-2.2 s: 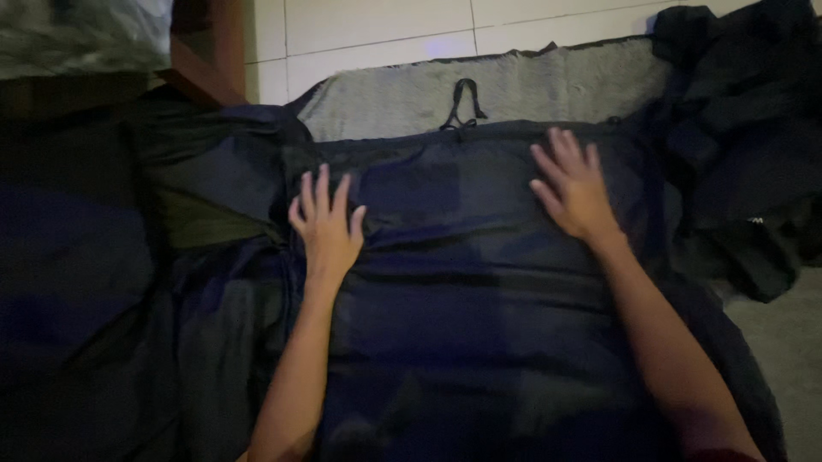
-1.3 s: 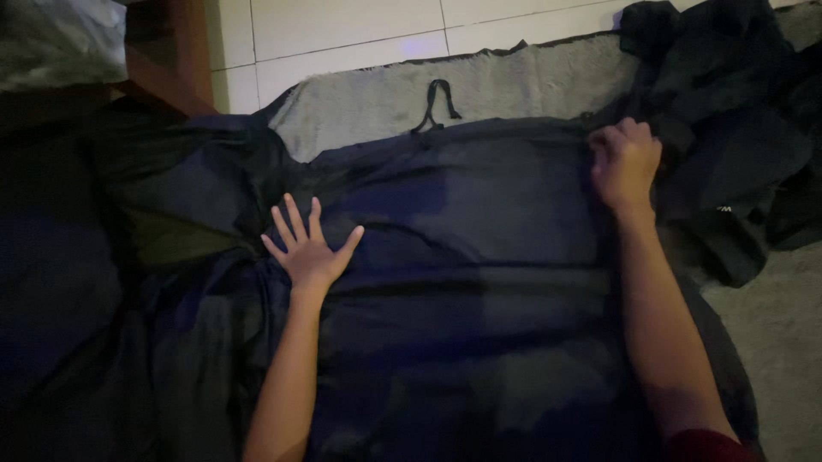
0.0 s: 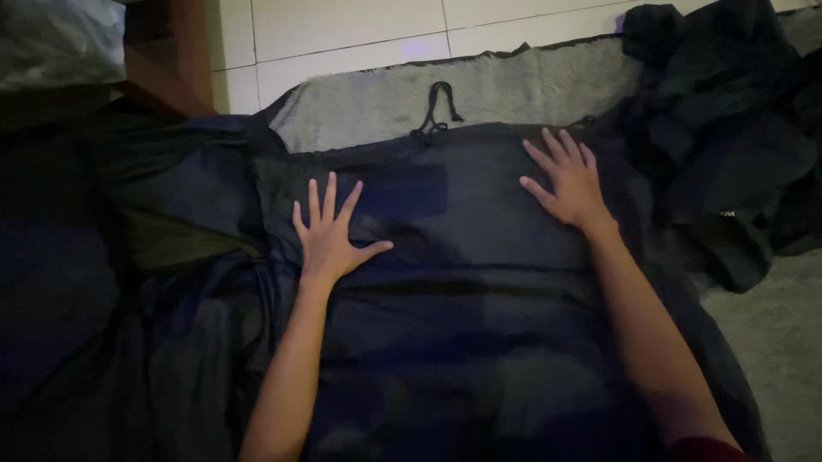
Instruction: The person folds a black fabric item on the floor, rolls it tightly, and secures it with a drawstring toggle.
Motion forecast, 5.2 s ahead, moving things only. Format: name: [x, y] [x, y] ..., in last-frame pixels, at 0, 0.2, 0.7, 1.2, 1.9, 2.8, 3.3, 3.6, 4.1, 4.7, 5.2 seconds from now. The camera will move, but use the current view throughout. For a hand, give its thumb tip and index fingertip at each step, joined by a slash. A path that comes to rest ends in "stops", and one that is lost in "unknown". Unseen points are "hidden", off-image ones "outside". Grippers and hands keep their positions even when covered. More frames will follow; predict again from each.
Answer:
dark navy-black fabric item with drawstring: [482, 314] [480, 313] [478, 314] [480, 320] [484, 323] [488, 353] [492, 346] [481, 337] [481, 321] stops
left hand: [394, 253]/[361, 189] [379, 235]/[341, 185] [389, 240]/[348, 186] [399, 264]/[363, 199] [400, 275]/[361, 205] [347, 346]/[313, 296] [394, 281]/[349, 247] [372, 288]/[334, 251] [366, 205]/[364, 168] [352, 185]/[341, 146] [387, 216]/[371, 171]
right hand: [521, 186]/[525, 150] [537, 170]/[549, 136] [514, 188]/[525, 144] [502, 209]/[506, 159] [510, 196]/[523, 149] [521, 255]/[517, 206] [532, 232]/[526, 182] [568, 197]/[578, 159] [583, 179]/[577, 143] [581, 155]/[596, 115] [529, 186]/[537, 141]

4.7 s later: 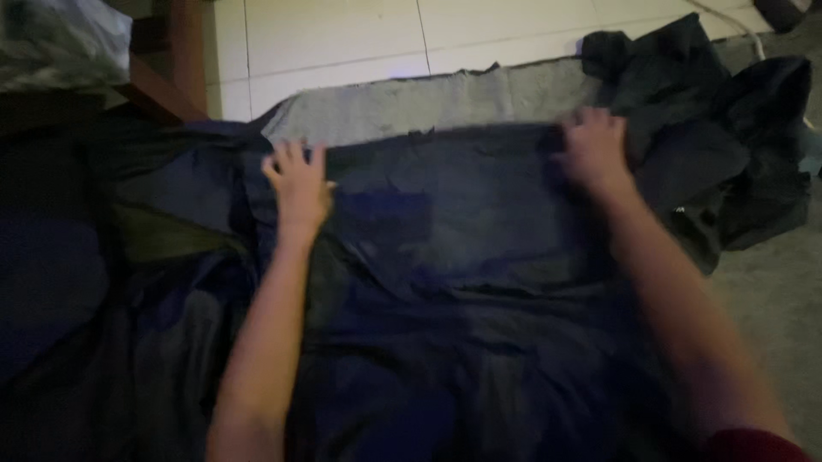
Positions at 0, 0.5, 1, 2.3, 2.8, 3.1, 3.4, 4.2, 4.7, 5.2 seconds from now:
dark navy-black fabric item with drawstring: [462, 308] [463, 311] [469, 317] [462, 304] [452, 300] [449, 242] [447, 223] [451, 250] [448, 258] [436, 244]
left hand: [335, 187]/[324, 150] [368, 216]/[352, 174] [363, 248]/[325, 200] [358, 209]/[346, 164] [334, 207]/[324, 182] [290, 105]/[296, 69] [357, 137]/[334, 101] [380, 273]/[358, 225] [348, 336]/[344, 290] [324, 388]/[318, 335]
right hand: [545, 159]/[557, 123] [499, 187]/[505, 147] [489, 224]/[499, 179] [508, 185]/[513, 155] [551, 173]/[542, 155] [534, 65]/[517, 46] [463, 113]/[476, 70] [467, 259]/[462, 211] [500, 299]/[489, 263] [528, 320]/[524, 275]

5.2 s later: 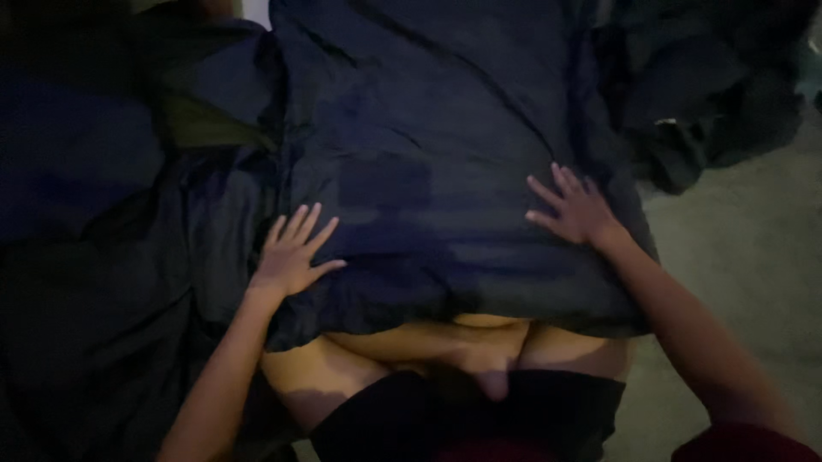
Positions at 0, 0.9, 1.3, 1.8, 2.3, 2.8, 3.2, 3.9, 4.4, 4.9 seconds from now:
dark navy-black fabric item with drawstring: [447, 148] [462, 158] [462, 158] [464, 164] [459, 171] [461, 174] [460, 177] [455, 195] [451, 191] [440, 139]
left hand: [344, 268]/[339, 226] [380, 288]/[369, 260] [324, 314]/[293, 315] [326, 329]/[285, 297] [319, 325]/[308, 305] [234, 334]/[213, 307] [266, 330]/[236, 316] [284, 432]/[264, 417] [191, 291]/[168, 300] [244, 62]/[256, 36]
right hand: [525, 221]/[525, 184] [502, 283]/[513, 246] [594, 264]/[640, 242] [612, 284]/[645, 259] [600, 303]/[612, 258] [657, 279]/[669, 254] [602, 346]/[599, 285] [680, 329]/[657, 323] [719, 189]/[702, 179] [611, 26]/outside

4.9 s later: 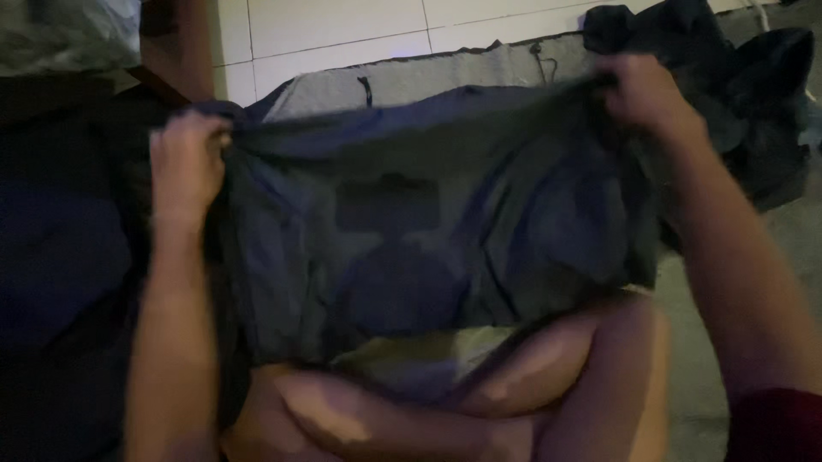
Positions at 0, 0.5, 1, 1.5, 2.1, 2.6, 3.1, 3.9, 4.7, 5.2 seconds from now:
dark navy-black fabric item with drawstring: [434, 218] [435, 202] [433, 208] [436, 215] [444, 204] [447, 208] [442, 207] [438, 215] [437, 204] [496, 198]
left hand: [224, 154]/[236, 127] [365, 226]/[344, 191] [287, 276]/[253, 279] [270, 278]/[248, 275] [349, 260]/[319, 234] [358, 264]/[321, 231] [369, 274]/[326, 233] [403, 294]/[387, 250] [514, 305]/[494, 246] [501, 275]/[481, 231]
right hand: [604, 98]/[586, 71] [521, 185]/[522, 142] [559, 233]/[610, 200] [601, 205]/[611, 191] [631, 238]/[655, 191] [664, 239]/[682, 204] [549, 209]/[584, 171] [489, 250]/[500, 207] [566, 230]/[586, 225] [679, 194]/[739, 147]

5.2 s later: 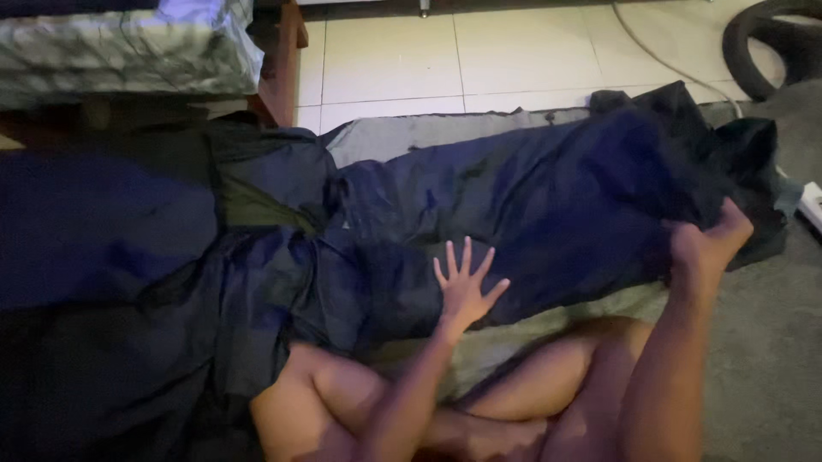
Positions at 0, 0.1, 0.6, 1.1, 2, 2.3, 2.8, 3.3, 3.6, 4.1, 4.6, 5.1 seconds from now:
dark navy-black fabric item with drawstring: [514, 221] [516, 219] [439, 229] [435, 235] [428, 234] [428, 235] [435, 232] [431, 232] [444, 236] stops
left hand: [515, 285]/[499, 248] [518, 287]/[506, 251] [395, 239]/[383, 241] [434, 220]/[392, 211] [363, 212]/[369, 229] [392, 225]/[355, 229] [398, 162]/[408, 174] [391, 239]/[375, 241] [384, 247]/[377, 244] [427, 217]/[418, 225] [399, 210]/[364, 214] [396, 210]/[388, 207]
right hand: [665, 226]/[709, 191] [646, 213]/[693, 175] [397, 327]/[383, 293] [460, 278]/[473, 229] [478, 276]/[472, 239] [479, 238]/[504, 225] [477, 241]/[500, 228] [479, 243]/[505, 218] [499, 261]/[519, 229] [474, 253]/[501, 199] [487, 209]/[512, 179] [472, 244]/[481, 201]

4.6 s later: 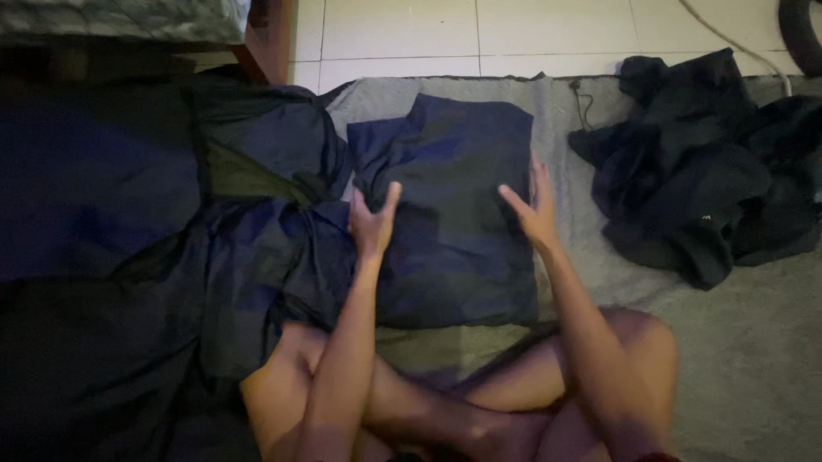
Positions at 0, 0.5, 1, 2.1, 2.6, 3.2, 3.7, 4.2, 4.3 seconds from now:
left hand: [401, 184]/[364, 186] [399, 185]/[390, 180] [412, 227]/[393, 240] [522, 136]/[511, 110] [538, 104]/[522, 116] [430, 199]/[376, 170] [404, 214]/[396, 206] [414, 232]/[414, 229] [422, 239]/[420, 251]
right hand: [499, 189]/[529, 155] [480, 226]/[492, 179] [484, 211]/[519, 205] [500, 250]/[530, 246] [490, 253]/[529, 243] [509, 220]/[543, 190] [499, 224]/[523, 177] [498, 224]/[536, 198] [498, 221]/[533, 196]

